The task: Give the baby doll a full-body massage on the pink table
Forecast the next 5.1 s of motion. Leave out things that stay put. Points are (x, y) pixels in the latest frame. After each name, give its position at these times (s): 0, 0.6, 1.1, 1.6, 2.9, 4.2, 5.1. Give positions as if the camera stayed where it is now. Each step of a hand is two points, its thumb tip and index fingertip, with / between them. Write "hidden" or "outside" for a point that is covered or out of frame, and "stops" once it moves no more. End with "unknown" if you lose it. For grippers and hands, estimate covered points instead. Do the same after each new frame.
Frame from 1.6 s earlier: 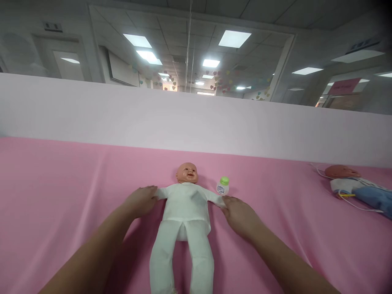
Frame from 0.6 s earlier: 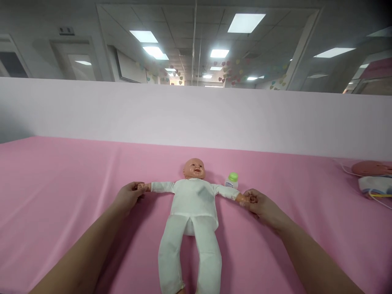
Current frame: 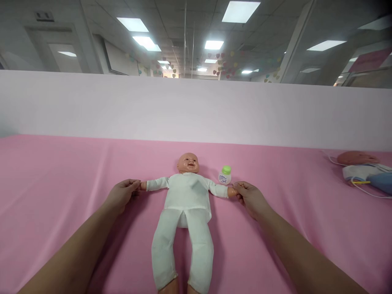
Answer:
right hand: (233, 183)/(232, 187) (233, 186)/(232, 185) (232, 182)/(229, 186) (233, 187)/(230, 187) (235, 186)/(232, 186) (231, 192)/(230, 190) (231, 192)/(232, 190)

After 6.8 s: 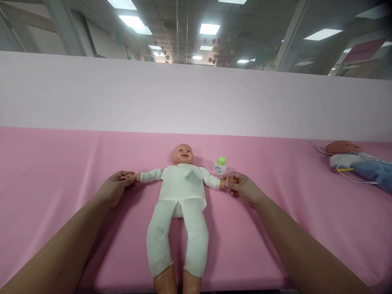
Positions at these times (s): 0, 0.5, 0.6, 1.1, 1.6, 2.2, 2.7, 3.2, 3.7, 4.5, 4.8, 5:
left hand: (137, 178)/(134, 176) (134, 177)/(135, 176) (133, 179)/(134, 174) (138, 178)/(132, 176) (136, 175)/(130, 172) (172, 186)/(176, 186) (168, 185)/(176, 180) (139, 169)/(138, 169) (146, 165)/(143, 168) (176, 183)/(181, 177) (154, 168)/(155, 168) (140, 168)/(139, 168)
right hand: (224, 183)/(224, 180) (227, 174)/(224, 179) (228, 174)/(224, 178) (228, 184)/(229, 187) (232, 175)/(233, 176) (192, 194)/(184, 192) (202, 188)/(192, 177) (225, 168)/(229, 168) (222, 172)/(228, 171) (197, 187)/(191, 183) (215, 169)/(216, 164) (223, 171)/(223, 169)

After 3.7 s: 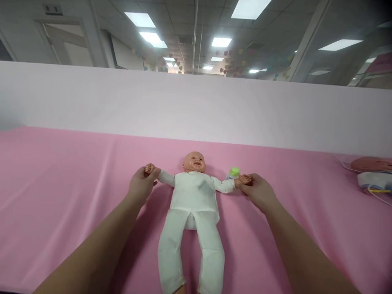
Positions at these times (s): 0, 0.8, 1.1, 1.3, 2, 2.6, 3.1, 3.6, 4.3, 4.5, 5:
left hand: (160, 170)/(156, 173) (189, 191)/(193, 185) (168, 174)/(168, 174) (153, 172)/(152, 173) (175, 179)/(175, 177) (184, 191)/(189, 186) (157, 171)/(155, 172) (162, 172)/(160, 173) (182, 190)/(187, 185) (178, 182)/(178, 178) (151, 173)/(150, 173)
right hand: (236, 183)/(243, 182) (210, 197)/(204, 192) (230, 179)/(231, 173) (237, 182)/(237, 179) (220, 188)/(219, 180) (210, 202)/(200, 192) (239, 176)/(243, 174) (239, 175)/(244, 170) (211, 201)/(201, 197) (215, 193)/(211, 185) unknown

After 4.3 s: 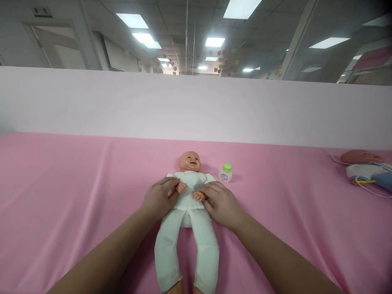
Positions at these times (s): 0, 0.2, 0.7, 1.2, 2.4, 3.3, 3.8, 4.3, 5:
left hand: (178, 189)/(183, 184) (173, 181)/(173, 178) (147, 174)/(146, 175) (159, 174)/(158, 172) (148, 175)/(146, 175) (176, 192)/(183, 188) (158, 173)/(156, 172) (150, 173)/(148, 174) (176, 190)/(180, 185)
right hand: (206, 199)/(196, 195) (210, 191)/(205, 183) unknown

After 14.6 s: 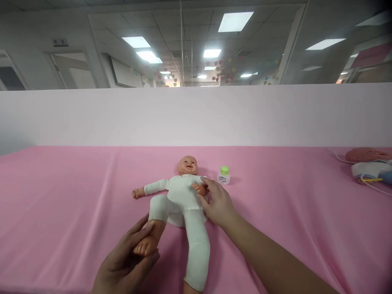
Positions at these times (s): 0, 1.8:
left hand: (156, 252)/(150, 225) (144, 271)/(148, 241)
right hand: (202, 195)/(200, 180) (210, 184)/(216, 169)

